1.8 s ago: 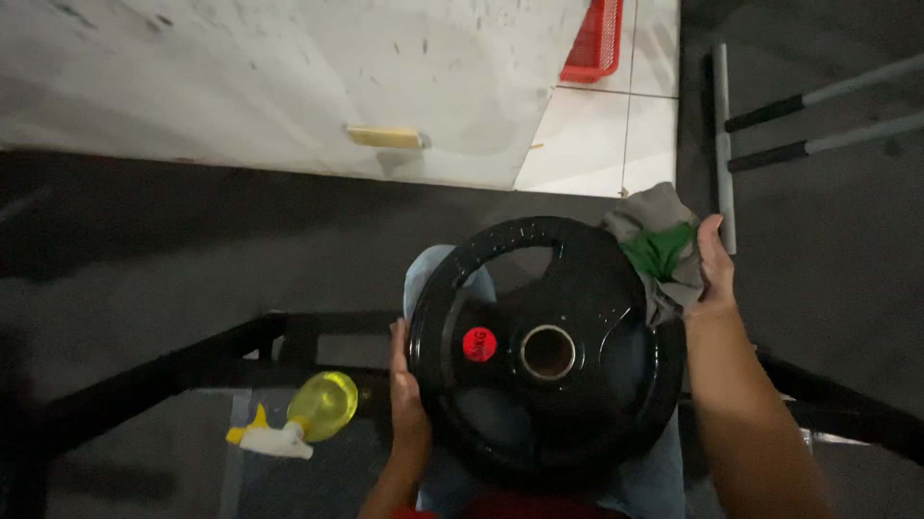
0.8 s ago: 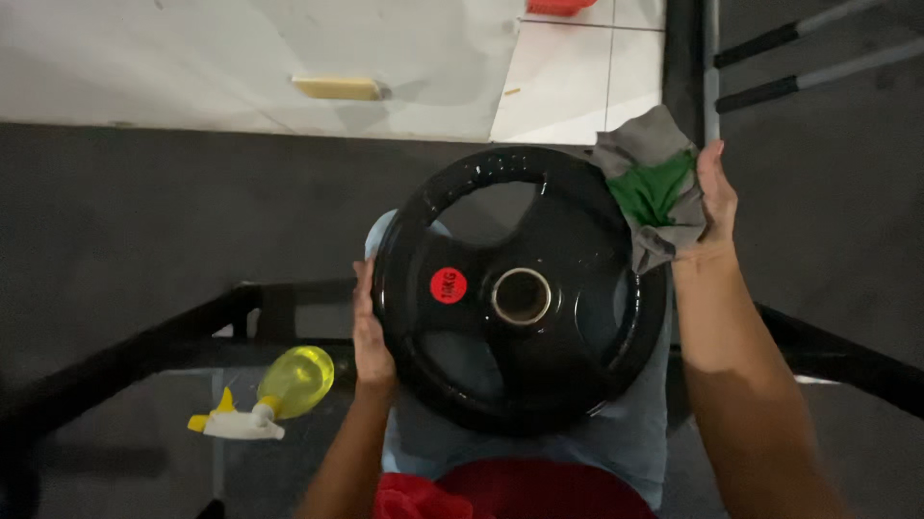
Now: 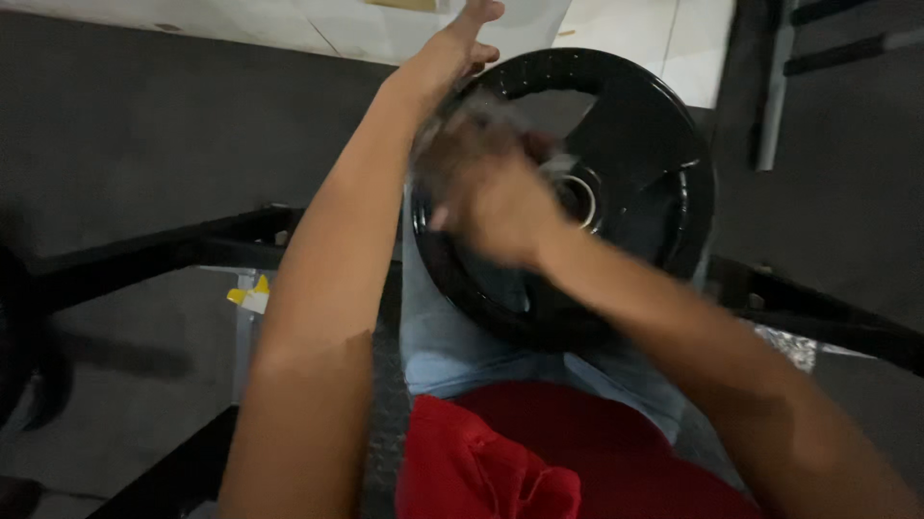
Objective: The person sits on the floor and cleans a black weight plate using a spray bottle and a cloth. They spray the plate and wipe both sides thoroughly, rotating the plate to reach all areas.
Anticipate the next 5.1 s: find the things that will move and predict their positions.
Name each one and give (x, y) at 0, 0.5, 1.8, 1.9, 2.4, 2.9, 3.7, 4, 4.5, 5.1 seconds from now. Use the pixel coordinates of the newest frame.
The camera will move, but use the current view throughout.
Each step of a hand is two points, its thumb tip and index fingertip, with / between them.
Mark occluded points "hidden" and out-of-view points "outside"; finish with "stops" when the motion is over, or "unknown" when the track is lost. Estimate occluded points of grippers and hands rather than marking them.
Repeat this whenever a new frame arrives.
grey and green cloth: (479, 141) (497, 317) (536, 285) (579, 299) (740, 202) (625, 61) (622, 309) (639, 296) (548, 52) (686, 126)
left hand: (490, 0)/(512, 13) (528, 46)/(520, 70) (521, 50)/(520, 47) (523, 50)/(521, 47) (520, 45)/(518, 48) (518, 38)/(513, 44) (519, 50)/(516, 47) (527, 48)/(516, 43) (480, 11)/(489, 12) (449, 5)/outside
right hand: (441, 222)/(419, 171) (528, 373)/(531, 348) (552, 375)/(520, 362) (587, 387)/(552, 355) (771, 221)/(798, 152) (589, 92)/(604, 66) (650, 381)/(615, 348) (648, 374)/(614, 328) (507, 135)/(503, 79) (689, 129)/(713, 147)

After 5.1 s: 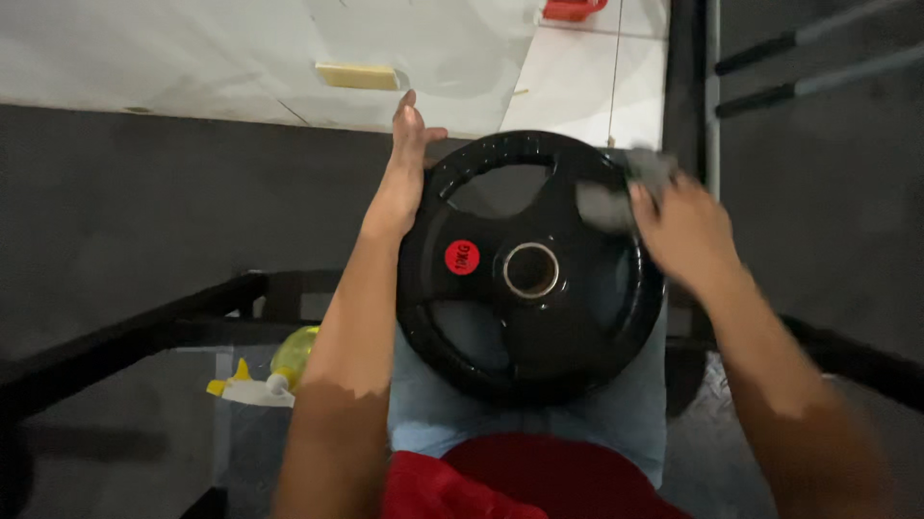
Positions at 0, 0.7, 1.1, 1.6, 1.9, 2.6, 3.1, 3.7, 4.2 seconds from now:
grey and green cloth: (632, 190) (444, 152) (442, 303) (562, 135) (584, 194) (649, 187) (416, 188) (465, 311) (515, 286)
left hand: (405, 119)/(414, 97) (281, 128)/(335, 109) (350, 72)/(402, 70) (431, 122)/(440, 119) (432, 123)/(442, 119) (426, 125)/(438, 120) (305, 146)/(360, 135) (406, 100)/(458, 111) (413, 115)/(453, 119)
right hand: (635, 195)/(659, 205) (424, 201)/(434, 184) (440, 366)/(443, 358) (552, 172)/(562, 139) (559, 272)/(551, 222) (621, 255)/(634, 198) (379, 220)/(427, 236) (460, 331)/(452, 330) (517, 375)/(498, 334)

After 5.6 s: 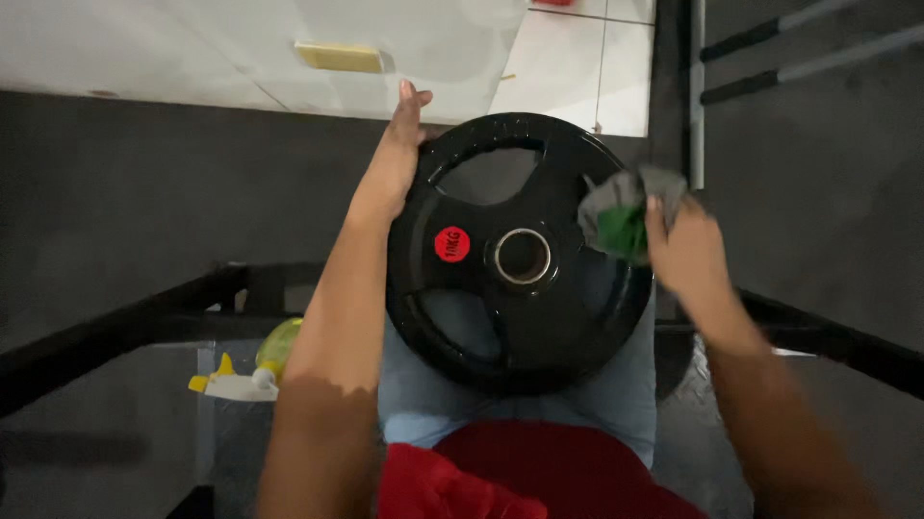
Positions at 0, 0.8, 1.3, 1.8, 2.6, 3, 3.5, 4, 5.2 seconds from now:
black 10 kg weight plate: (521, 255) (519, 262) (521, 259) (525, 252) (524, 262) (521, 257) (525, 257) (514, 262) (511, 276)
grey and green cloth: (628, 213) (626, 281) (624, 138) (424, 158) (598, 134) (578, 192) (610, 241) (611, 218) (477, 319)
left hand: (406, 99)/(436, 103) (408, 102)/(433, 103) (384, 97)/(427, 101) (286, 96)/(351, 83) (439, 112)/(445, 130) (438, 115)/(444, 131) (452, 102)/(449, 146) (445, 124)/(433, 179) (390, 146)/(409, 151)
right hand: (651, 215)/(671, 241) (630, 339)/(622, 299) (618, 165)/(628, 152) (387, 235)/(382, 187) (591, 207)/(578, 154) (541, 244)/(539, 205) (635, 252)/(621, 219) (646, 222)/(635, 224) (498, 357)/(478, 358)

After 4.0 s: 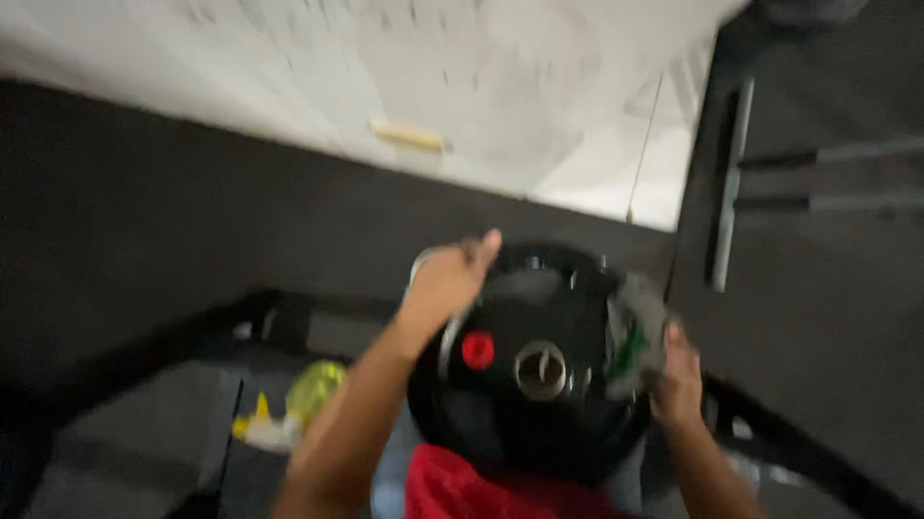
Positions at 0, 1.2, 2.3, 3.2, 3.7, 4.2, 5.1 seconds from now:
black 10 kg weight plate: (539, 369) (535, 387) (534, 371) (534, 365) (535, 362) (533, 367) (588, 303)
grey and green cloth: (632, 337) (498, 422) (676, 262) (605, 339) (643, 347) (643, 353) (712, 354)
left hand: (498, 248)/(478, 282) (448, 259)/(460, 250) (344, 291)/(402, 264) (430, 268)/(434, 263) (423, 309)/(419, 295) (420, 323)/(422, 304) (388, 353)/(419, 290)
right hand: (664, 353)/(654, 345) (512, 465)/(493, 455) (689, 277)/(702, 256) (613, 330)/(609, 317) (688, 338)/(663, 322) (645, 370)/(682, 333) (812, 340)/(787, 282)

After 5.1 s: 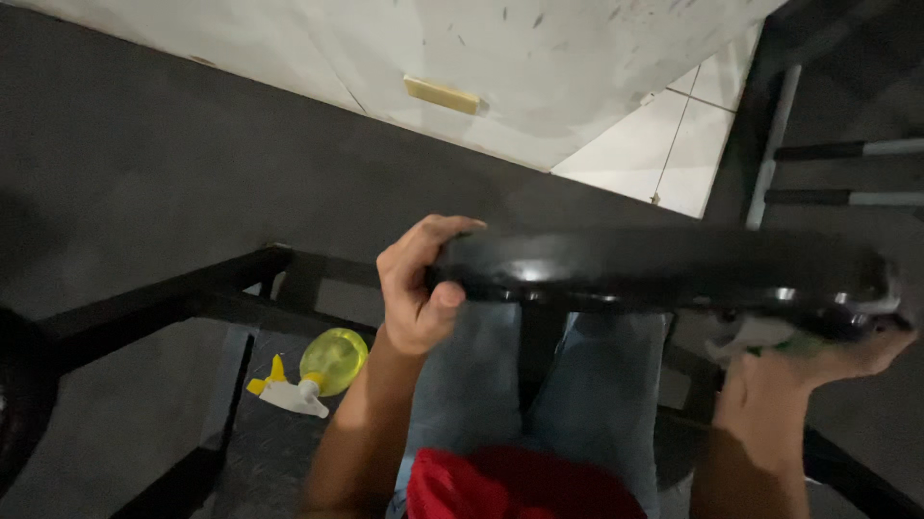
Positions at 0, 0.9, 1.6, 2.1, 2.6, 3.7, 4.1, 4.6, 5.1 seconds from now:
black 10 kg weight plate: (664, 270) (602, 397) (567, 346) (560, 343) (563, 335) (570, 342) (572, 343) (565, 349) (573, 362)
grey and green cloth: (780, 336) (736, 362) (686, 364) (675, 365) (845, 348) (688, 268) (695, 259) (459, 284) (560, 284)
left hand: (455, 306)/(477, 242) (459, 342)/(451, 326) (460, 313)/(444, 279) (464, 311)/(447, 280) (462, 305)/(448, 273) (525, 255)/(502, 234) (506, 233)/(508, 234) (368, 246)/(425, 230) (386, 239)/(436, 226)
right hand: (908, 326)/(878, 262) (731, 350)/(736, 319) (743, 330)/(706, 328) (735, 350)/(717, 344) outside/(913, 340) (729, 249)/(734, 271) (758, 242)/(761, 252) (424, 357)/(439, 330) (559, 355)/(549, 342)

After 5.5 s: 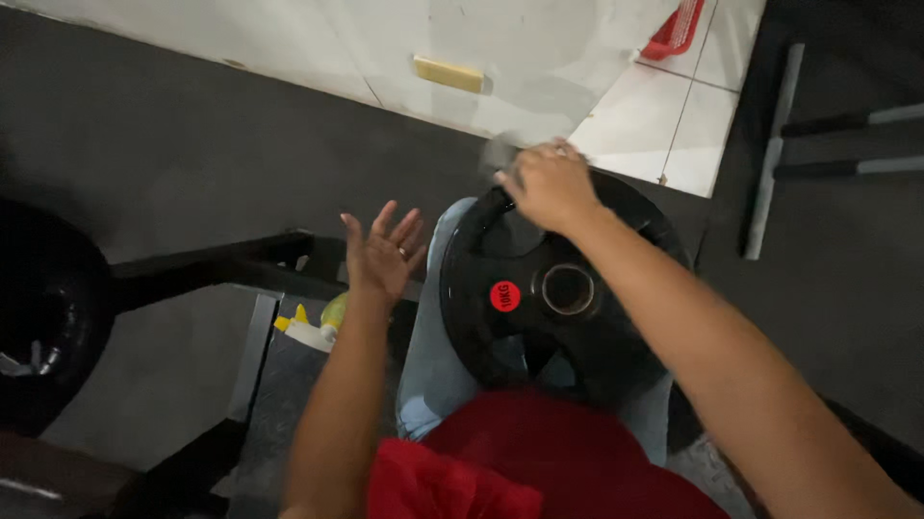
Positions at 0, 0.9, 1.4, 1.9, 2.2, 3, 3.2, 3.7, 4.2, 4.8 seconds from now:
grey and green cloth: (508, 159) (588, 219) (659, 233) (604, 202) (672, 316) (444, 223) (464, 314) (535, 208) (599, 357) (633, 200)
left hand: (342, 219)/(397, 206) (502, 208)/(486, 196) (497, 203)/(484, 199) (495, 203)/(481, 199) (496, 204)/(481, 203) (360, 229)/(403, 218) (362, 210)/(406, 198) (420, 202)/(459, 199) (480, 187)/(494, 187) (476, 186)/(485, 189)
right hand: (490, 183)/(511, 181) (569, 270)/(586, 262) (618, 292)/(615, 256) (597, 240)/(592, 215) (672, 363)/(672, 350) (455, 272)/(452, 236) (470, 357)/(457, 338) (521, 263)/(539, 230) (617, 412)/(612, 394) (617, 238)/(636, 204)

